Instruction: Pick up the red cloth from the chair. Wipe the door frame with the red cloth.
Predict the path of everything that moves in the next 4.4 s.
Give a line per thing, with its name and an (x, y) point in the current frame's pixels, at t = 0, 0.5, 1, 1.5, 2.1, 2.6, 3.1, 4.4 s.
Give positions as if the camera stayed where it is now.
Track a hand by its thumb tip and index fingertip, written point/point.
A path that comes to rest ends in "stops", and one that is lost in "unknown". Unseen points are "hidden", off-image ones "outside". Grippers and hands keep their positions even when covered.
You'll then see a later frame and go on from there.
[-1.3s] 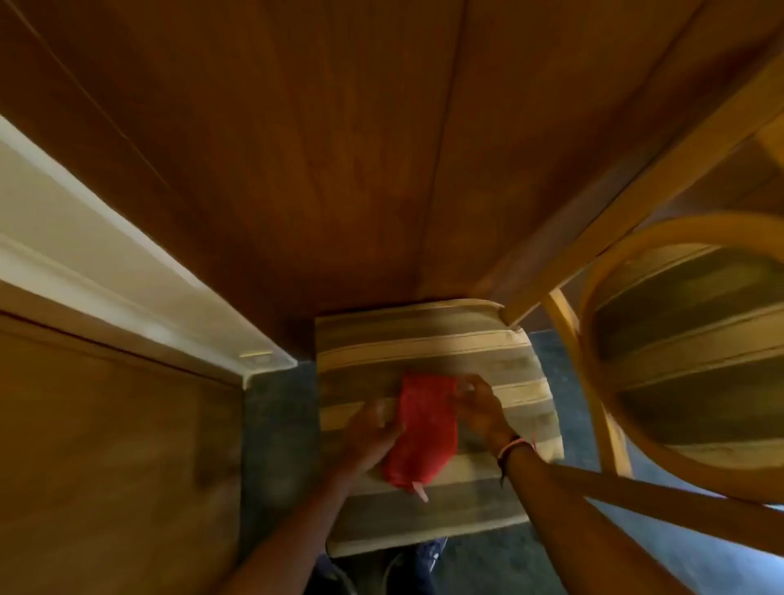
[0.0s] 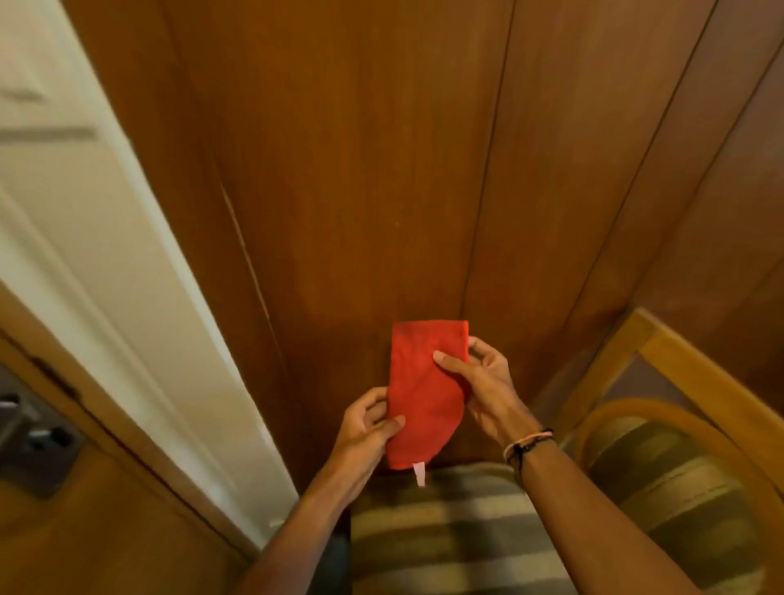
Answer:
red cloth: (426, 393) (279, 162) outside outside outside outside outside outside
left hand: (407, 419)/(403, 399) (242, 150)/(204, 119) outside (35, 58)/outside outside outside outside outside
right hand: (431, 362)/(440, 348) (272, 92)/(303, 61) outside outside outside outside outside outside

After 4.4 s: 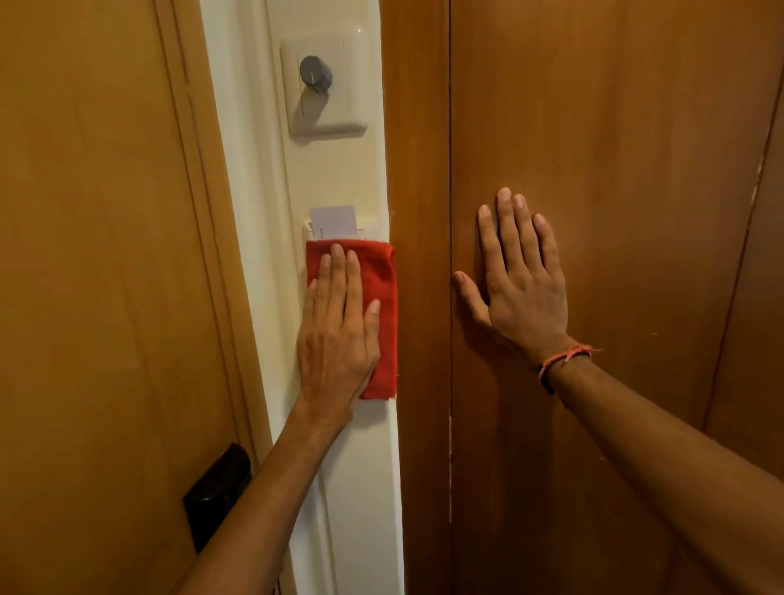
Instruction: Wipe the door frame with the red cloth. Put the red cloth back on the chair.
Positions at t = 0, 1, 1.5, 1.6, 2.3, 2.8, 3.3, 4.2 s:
red cloth: (353, 319) (346, 340) (348, 333) (348, 334) (386, 350) (560, 430) outside outside
left hand: (373, 300)/(343, 258) (368, 321)/(342, 280) (352, 312)/(339, 276) (342, 304)/(329, 269) (353, 285)/(340, 272) (523, 356)/(516, 338) outside outside
right hand: (461, 266)/(495, 203) (461, 267)/(495, 203) (456, 264)/(494, 202) (437, 270)/(472, 213) (404, 299)/(410, 304) (582, 383)/(555, 355) (703, 579)/(672, 549) outside

